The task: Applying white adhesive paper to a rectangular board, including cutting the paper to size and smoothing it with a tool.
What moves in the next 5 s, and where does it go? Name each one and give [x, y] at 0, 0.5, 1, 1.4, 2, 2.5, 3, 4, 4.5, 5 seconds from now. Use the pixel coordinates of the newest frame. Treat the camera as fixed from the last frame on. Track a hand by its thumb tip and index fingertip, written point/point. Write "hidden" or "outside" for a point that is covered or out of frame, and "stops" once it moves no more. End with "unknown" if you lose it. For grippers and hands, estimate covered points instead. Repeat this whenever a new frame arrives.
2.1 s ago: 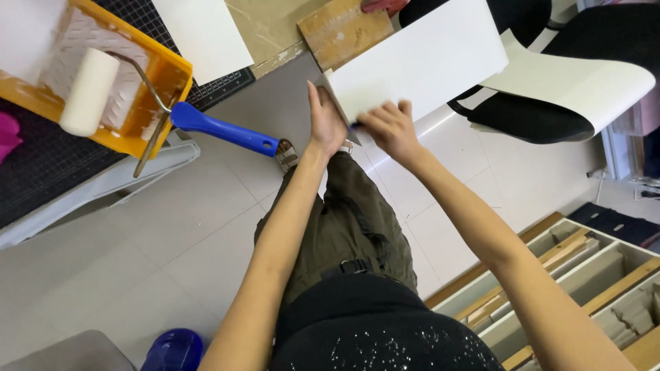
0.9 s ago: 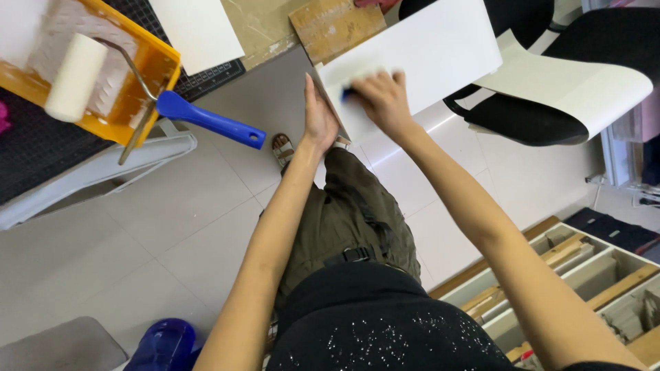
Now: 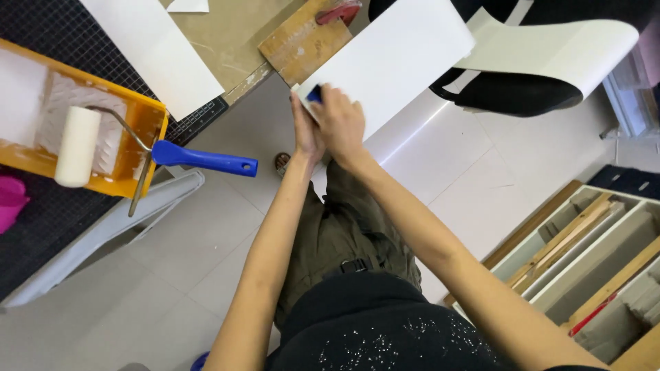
white paper-covered board box: [384, 70] [384, 76] [394, 70] [391, 70] [384, 80] [360, 95] [357, 93] [362, 91] [361, 95] [358, 97]
small blue squeegee: [316, 95] [393, 74] [442, 75] [433, 77] [369, 127] [322, 112] [355, 66] [328, 164] [364, 106] [352, 66]
left hand: [291, 88]/[315, 77] [314, 75]/[289, 87] [339, 98]/[320, 82] [337, 109]/[306, 93] [308, 123]/[292, 114] [313, 126]/[296, 119] [313, 125]/[306, 118] [316, 127]/[298, 114] [312, 126]/[284, 104] [312, 123]/[247, 134]
right hand: [325, 95]/[335, 80] [384, 84]/[396, 78] [432, 78]/[439, 75] [418, 83]/[438, 76] [358, 132]/[375, 111] [348, 109]/[347, 98] [355, 81]/[355, 62] [329, 157]/[344, 150] [362, 115]/[362, 103] [353, 62]/[341, 54]

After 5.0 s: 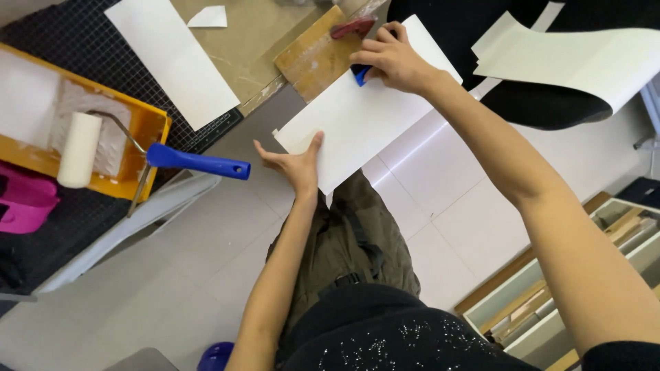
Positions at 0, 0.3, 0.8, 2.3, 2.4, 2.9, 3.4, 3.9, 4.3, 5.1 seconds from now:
white paper-covered board box: [367, 106] [369, 104] [370, 109] [337, 125] [337, 127] [337, 126] [327, 136] [329, 129] [326, 139] [317, 138]
small blue squeegee: [362, 74] [318, 111] [308, 118] [384, 92] [390, 101] [354, 156] [388, 82] [373, 59] [375, 79] [290, 123]
left hand: [320, 132]/[256, 140] [319, 134]/[267, 139] [323, 150]/[262, 118] [319, 134]/[302, 113] [321, 129]/[305, 96] [360, 124]/[398, 95] [356, 105]/[385, 71] [355, 102]/[375, 64] [356, 108]/[368, 49] [378, 141]/[377, 134]
right hand: [363, 70]/[351, 63] [320, 109]/[310, 100] [316, 122]/[307, 109] [372, 107]/[379, 93] [381, 109]/[394, 92] [353, 156]/[370, 147] [392, 75]/[387, 77] [383, 60]/[379, 59] [381, 74]/[376, 74] [301, 127]/[289, 111]

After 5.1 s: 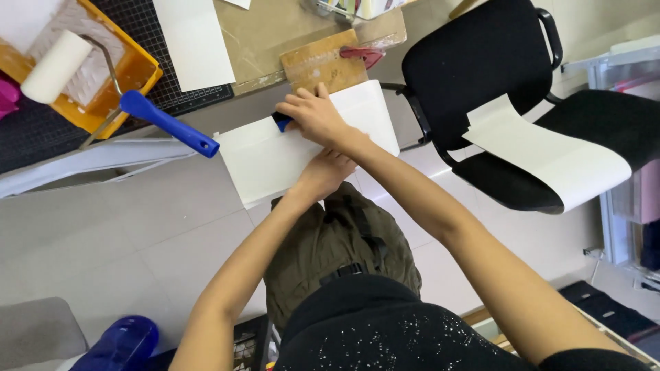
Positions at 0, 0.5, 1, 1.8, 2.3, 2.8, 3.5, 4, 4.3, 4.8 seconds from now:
white paper-covered board box: [304, 144] [321, 147] [321, 147] [321, 147] [314, 146] [325, 150] [323, 145] stops
small blue squeegee: [282, 121] [346, 117] [344, 27] [444, 8] [391, 118] [338, 115] [322, 132] [372, 147] [349, 162] [389, 133]
yellow paint tray: [72, 62] [57, 25] [133, 44] outside outside stops
paint roller with blue handle: [121, 97] [155, 95] [219, 128] outside outside stops
clear container of tools: [335, 7] [335, 7] outside outside hidden hidden hidden hidden hidden hidden
left hand: [356, 167]/[357, 160] [108, 109]/[109, 104] [170, 140]/[179, 135] outside [294, 125]/[275, 102] [311, 143]/[298, 127] [311, 143]/[296, 128] [308, 142]/[296, 127] [310, 142]/[298, 126] [314, 139]/[307, 130]
right hand: [291, 128]/[284, 109] [335, 118]/[347, 100] outside/[342, 8] outside [389, 114]/[409, 90] [348, 121]/[352, 105] [338, 136]/[341, 124] [362, 155]/[368, 148] [347, 166]/[358, 159] [391, 129]/[390, 120]

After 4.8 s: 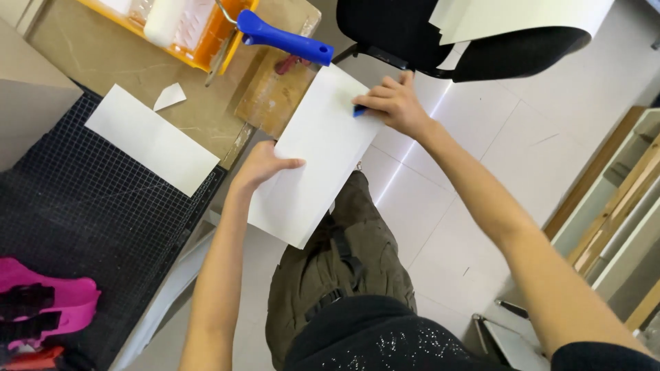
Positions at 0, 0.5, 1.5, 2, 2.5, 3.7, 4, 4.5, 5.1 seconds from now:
white paper-covered board box: [315, 157] [314, 160] [318, 161] [320, 155] [318, 159] [335, 131] [336, 126] [353, 85] [350, 87]
small blue squeegee: [360, 109] [320, 102] [234, 59] outside [310, 86] [316, 108] [287, 151] [282, 162] [308, 133]
yellow paint tray: [170, 26] [166, 24] [157, 20] outside hidden hidden hidden hidden hidden
paint roller with blue handle: [237, 22] [237, 22] [219, 11] outside hidden hidden hidden hidden hidden
left hand: [303, 163]/[293, 160] [299, 166]/[272, 155] [286, 217]/[258, 212] [285, 216]/[259, 210] [289, 209]/[251, 211] [312, 183]/[271, 193] [314, 180]/[271, 189] [332, 146]/[288, 153] [258, 162]/[277, 137]
right hand: [360, 104]/[353, 98] [328, 92]/[313, 93] [204, 26]/[225, 59] outside [319, 86]/[300, 78] [320, 107]/[306, 100] [294, 150]/[280, 143] [287, 157]/[273, 151] [304, 134]/[296, 116]

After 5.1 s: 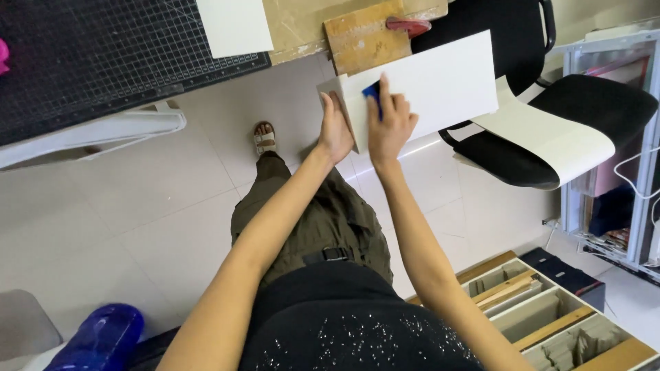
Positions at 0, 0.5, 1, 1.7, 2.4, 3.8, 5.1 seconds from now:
white paper-covered board box: [415, 91] [415, 86] [416, 89] [415, 87] [417, 91] [422, 89] [427, 96]
small blue squeegee: [373, 98] [350, 101] [358, 138] [354, 145] [370, 127] [382, 76] [452, 122]
left hand: [319, 85]/[338, 79] [323, 87]/[343, 78] [321, 85]/[338, 79] [326, 87]/[352, 86] [305, 92]/[338, 92] [334, 78]/[361, 78] [371, 93]/[374, 95]
right hand: [367, 96]/[379, 76] [352, 108]/[352, 90] [358, 134]/[352, 123] [355, 140]/[350, 131] [340, 139]/[337, 136] [407, 84]/[417, 72] [447, 121]/[463, 119]

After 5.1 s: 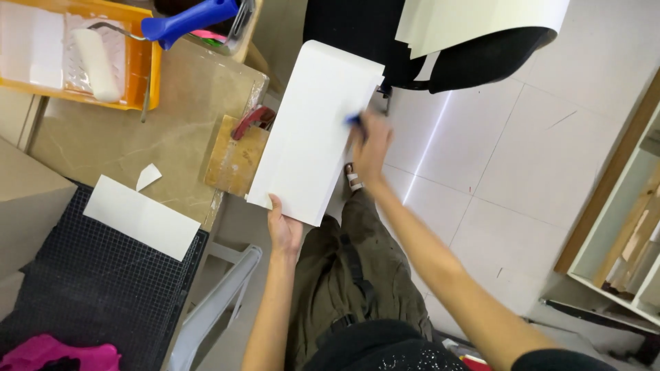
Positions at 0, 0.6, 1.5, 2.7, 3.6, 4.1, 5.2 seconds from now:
white paper-covered board box: [315, 132] [312, 131] [307, 135] [281, 191] [276, 212] [279, 207] [285, 194]
small blue squeegee: [356, 124] [292, 177] [325, 119] [257, 187] [322, 169] [321, 146] [361, 163]
left hand: [266, 187]/[280, 174] [245, 192]/[266, 173] [271, 213]/[258, 185] [260, 226]/[254, 215] [247, 246]/[252, 227] [248, 242]/[252, 222] [349, 211]/[306, 195]
right hand: [352, 126]/[361, 113] [301, 176]/[300, 173] [323, 134]/[322, 114] [269, 187]/[259, 175] [326, 178]/[323, 169] [329, 138]/[319, 136] [363, 139]/[350, 159]

